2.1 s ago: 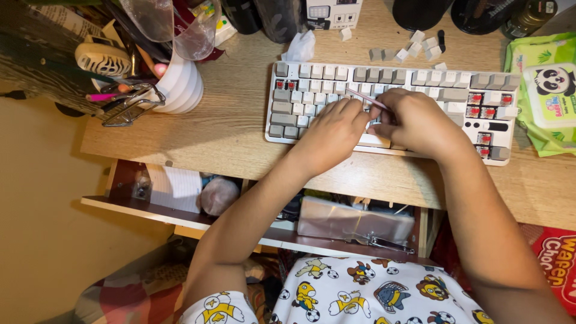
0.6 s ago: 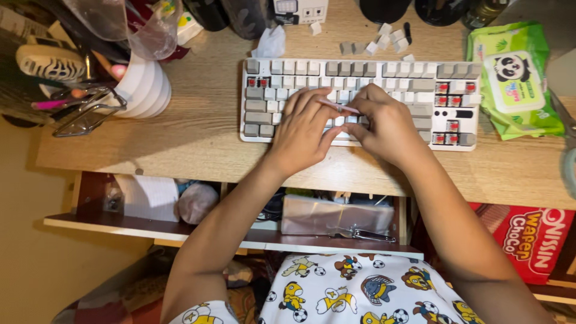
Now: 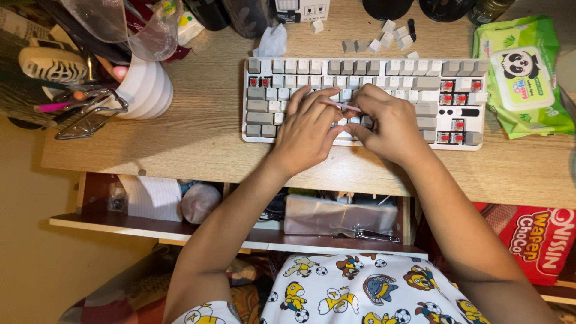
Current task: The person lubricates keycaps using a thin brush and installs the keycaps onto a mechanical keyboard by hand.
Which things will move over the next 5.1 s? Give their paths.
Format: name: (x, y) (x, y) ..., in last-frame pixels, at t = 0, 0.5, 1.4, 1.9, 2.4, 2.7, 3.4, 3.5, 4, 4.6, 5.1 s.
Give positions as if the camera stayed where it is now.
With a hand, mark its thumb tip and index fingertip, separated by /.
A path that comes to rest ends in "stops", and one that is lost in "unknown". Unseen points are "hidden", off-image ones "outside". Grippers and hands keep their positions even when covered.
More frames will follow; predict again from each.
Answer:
thin pink brush: (343, 106) (342, 107) (415, 76) (501, 57) (479, 60) (481, 56) (490, 56) (490, 55) (501, 53) (481, 61) (509, 55)
white keycap: hidden hidden (389, 88) (423, 87) (453, 87) (454, 86) (457, 82) (456, 82) (458, 82) hidden hidden
left hand: (342, 129)/(338, 118) (340, 127)/(342, 116) (386, 95)/(389, 79) (450, 90)/(465, 67) (448, 90)/(454, 81) (448, 90)/(452, 88) (446, 86)/(463, 70) (444, 86)/(463, 68) (444, 91)/(463, 75) (450, 85)/(453, 82) (452, 80)/(459, 79)
right hand: (345, 129)/(353, 114) (346, 130)/(355, 116) (391, 96)/(392, 82) (481, 79)/(480, 66) (465, 85)/(465, 78) (471, 77)/(465, 71) (470, 78)/(471, 71) (472, 79)/(472, 70) (485, 69)/(482, 62) (464, 88)/(467, 76) (492, 74)/(488, 66)

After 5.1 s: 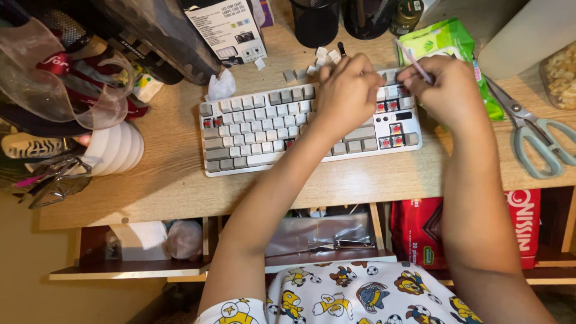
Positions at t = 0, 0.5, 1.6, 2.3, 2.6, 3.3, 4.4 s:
thin pink brush: (415, 63) (414, 64) (407, 70) (410, 60) (410, 60) (424, 57) (338, 83)
left hand: (375, 93)/(381, 90) (372, 92)/(384, 82) (392, 83)/(395, 78) (389, 93)/(394, 73) (391, 95)/(397, 73) (387, 85)/(396, 76) (322, 98)/(318, 92)
right hand: (407, 82)/(401, 75) (411, 83)/(405, 76) (410, 92)/(412, 84) (407, 80)/(415, 81) (408, 79)/(414, 82) (419, 81)/(408, 78) (326, 111)/(323, 95)

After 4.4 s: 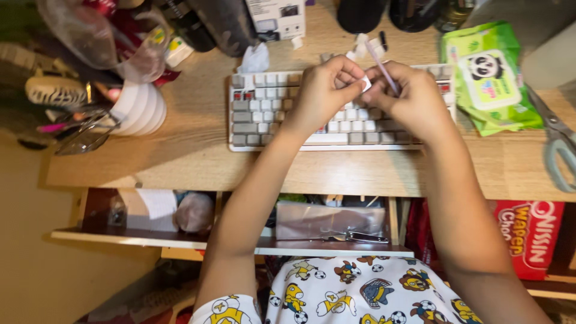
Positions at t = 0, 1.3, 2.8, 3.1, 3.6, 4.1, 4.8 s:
thin pink brush: (383, 69) (331, 104) (338, 73) (322, 113) (292, 122) (283, 124) (284, 123)
white keycap: (365, 85) hidden (328, 126) hidden hidden hidden hidden
left hand: (363, 83)/(359, 76) (319, 136)/(317, 128) (301, 141)/(306, 124) (298, 148)/(295, 128) (298, 155)/(291, 127) (292, 145)/(288, 123) (289, 145)/(289, 126)
right hand: (365, 97)/(364, 80) (331, 127)/(327, 119) (339, 94)/(330, 93) (315, 122)/(316, 121) (297, 138)/(308, 129) (291, 130)/(295, 125) (289, 131)/(297, 125)

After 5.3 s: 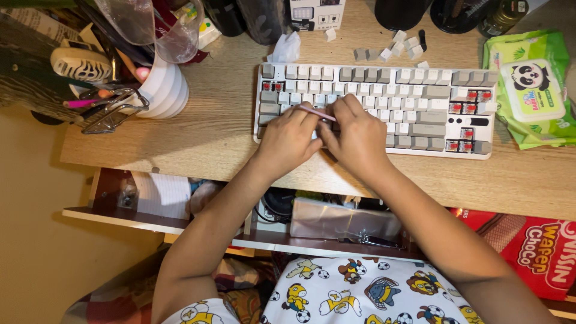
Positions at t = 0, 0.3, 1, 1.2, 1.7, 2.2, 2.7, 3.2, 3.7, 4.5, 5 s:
thin pink brush: (319, 113) (314, 124) (311, 121) (310, 118) (319, 108) (393, 49) (415, 42) (504, 51) (535, 61) (526, 65) (501, 69)
white keycap: hidden hidden hidden hidden hidden (358, 88) (375, 79) (450, 89) (488, 94) (488, 100) hidden
left hand: (321, 142)/(320, 116) (322, 142)/(322, 114) (320, 137)/(321, 114) (319, 137)/(319, 113) (325, 143)/(307, 101) (341, 99)/(349, 85) (380, 86)/(380, 69) (451, 96)/(448, 79) (479, 105)/(480, 86) (473, 101)/(484, 100) (482, 97)/(482, 97)
right hand: (322, 126)/(333, 117) (322, 128)/(328, 119) (322, 126)/(328, 119) (319, 125)/(328, 117) (328, 125)/(329, 113) (363, 91)/(361, 60) (384, 79)/(380, 68) (458, 88)/(458, 80) (496, 88)/(496, 80) (496, 96)/(499, 90) (497, 100)/(497, 87)

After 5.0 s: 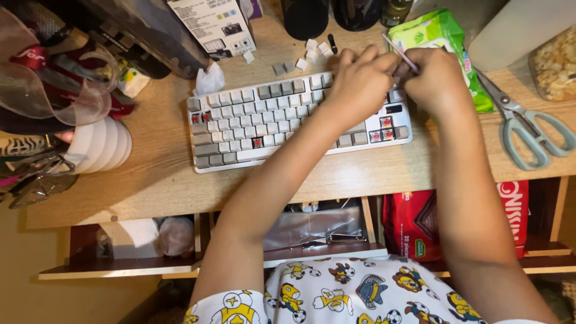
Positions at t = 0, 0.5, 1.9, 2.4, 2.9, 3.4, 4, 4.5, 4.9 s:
thin pink brush: (402, 55) (400, 41) (319, 68) (330, 12) (351, 11) (434, 9) (408, 14) (412, 21) (403, 44)
white keycap: hidden hidden hidden hidden hidden (375, 58) (361, 67) (379, 77) (383, 79)
left hand: (389, 85)/(391, 84) (336, 74)/(353, 67) (324, 153)/(317, 137) (288, 55)/(299, 50) (311, 47)/(310, 42) (377, 69)/(373, 51) (369, 70)/(364, 49) (380, 84)/(387, 67) (384, 85)/(384, 73)
right hand: (408, 83)/(405, 72) (387, 60)/(385, 59) (324, 78)/(323, 88) (331, 35)/(326, 28) (355, 36)/(349, 34) outside/(409, 34) outside/(399, 26) (403, 33)/(396, 46) (396, 80)/(399, 68)

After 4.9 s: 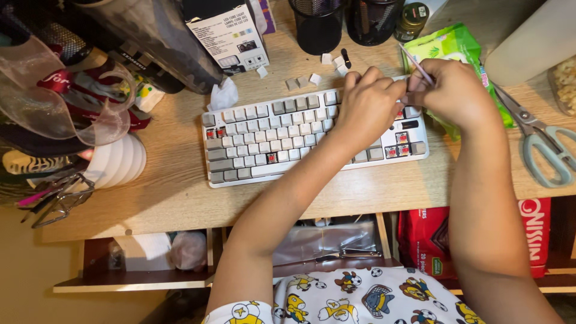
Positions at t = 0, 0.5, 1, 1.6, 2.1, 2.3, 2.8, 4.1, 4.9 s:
thin pink brush: (418, 66) (419, 70) (421, 104) (410, 106) (423, 100) (398, 85) (304, 29) (325, 30) (312, 71)
white keycap: (399, 100) (403, 102) (406, 130) (402, 135) (398, 138) (397, 140) hidden hidden hidden
left hand: (399, 106)/(400, 95) (394, 106)/(405, 86) (404, 133)/(414, 113) (400, 139)/(407, 125) (393, 136)/(397, 118) (353, 97)/(357, 87) (281, 68)/(286, 62) (300, 84)/(298, 68) (303, 92)/(307, 90)
right hand: (411, 100)/(414, 89) (411, 100)/(416, 92) (414, 131)/(416, 111) (413, 136)/(419, 121) (412, 119)/(412, 112) (397, 108)/(390, 102) (298, 44)/(305, 65) (330, 48)/(329, 47) (320, 86)/(314, 84)

